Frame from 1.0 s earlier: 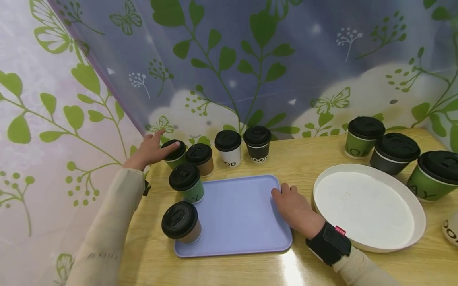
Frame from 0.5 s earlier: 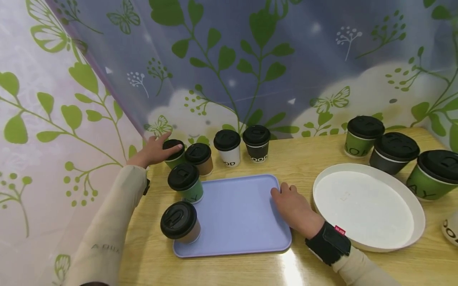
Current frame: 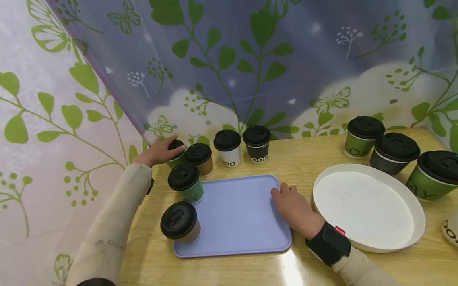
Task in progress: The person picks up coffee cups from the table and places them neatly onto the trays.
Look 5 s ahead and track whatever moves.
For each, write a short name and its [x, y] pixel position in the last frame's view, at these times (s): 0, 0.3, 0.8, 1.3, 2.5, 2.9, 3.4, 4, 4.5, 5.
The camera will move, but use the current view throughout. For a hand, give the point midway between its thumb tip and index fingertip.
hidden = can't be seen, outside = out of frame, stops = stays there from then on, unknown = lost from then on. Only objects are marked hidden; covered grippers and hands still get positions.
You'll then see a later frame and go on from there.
small green coffee cup with black lid: [175, 154] [175, 154] [175, 154] [175, 153] [167, 144] [169, 141] [177, 142] [184, 145] [192, 148] [198, 152]
left hand: [184, 141] [184, 142] [184, 143] [183, 142] [172, 128] [174, 125] [181, 125] [189, 129] [197, 132] [203, 136]

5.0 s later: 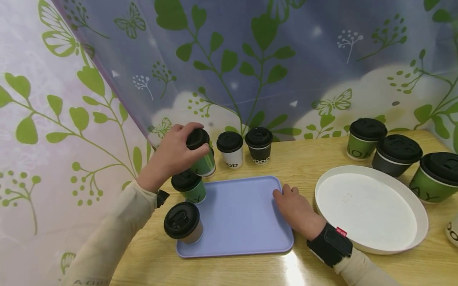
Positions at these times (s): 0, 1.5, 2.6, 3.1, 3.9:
small green coffee cup with black lid: [201, 153] [217, 169] [220, 179] [221, 183] [220, 183]
left hand: [206, 137] [225, 155] [228, 164] [230, 167] [227, 159]

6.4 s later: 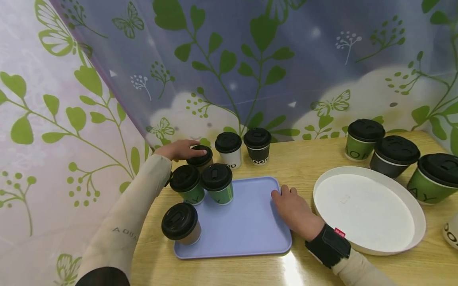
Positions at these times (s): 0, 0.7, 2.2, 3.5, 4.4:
small brown coffee cup with black lid: [200, 159] [201, 158] [189, 150] [190, 150] [199, 184]
left hand: [205, 147] [207, 151] [193, 141] [192, 140] [203, 170]

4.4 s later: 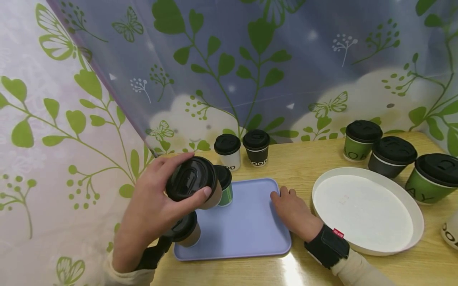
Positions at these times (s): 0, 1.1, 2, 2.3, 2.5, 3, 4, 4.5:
small brown coffee cup with black lid: [196, 184] [216, 218] [220, 209] [220, 209] [220, 209] [220, 213] [219, 219] [220, 221]
left hand: [202, 171] [224, 203] [226, 198] [226, 199] [225, 199] [226, 202] [225, 208] [227, 211]

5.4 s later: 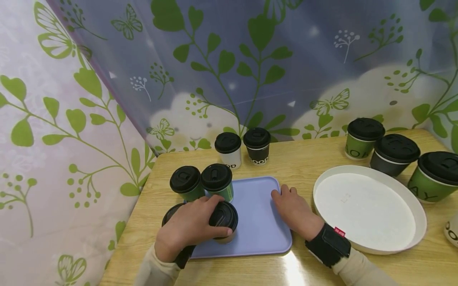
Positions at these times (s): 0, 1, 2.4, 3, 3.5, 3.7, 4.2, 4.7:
small white coffee cup with black lid: [229, 150] [229, 150] [229, 150] [229, 150] [229, 151] [230, 151] [230, 149] [220, 139]
left hand: [229, 212] [228, 210] [227, 137] [235, 138] [234, 142] [234, 142] [233, 138] [221, 129]

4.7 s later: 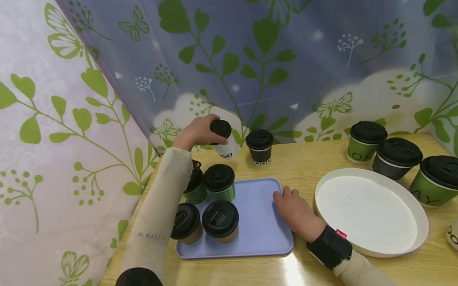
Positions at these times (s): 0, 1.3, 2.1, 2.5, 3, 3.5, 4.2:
small white coffee cup with black lid: [223, 140] [250, 149] [254, 168] [255, 173] [257, 174] [259, 176] [260, 179]
left hand: [224, 130] [251, 140] [257, 159] [259, 164] [261, 166] [263, 166] [265, 169]

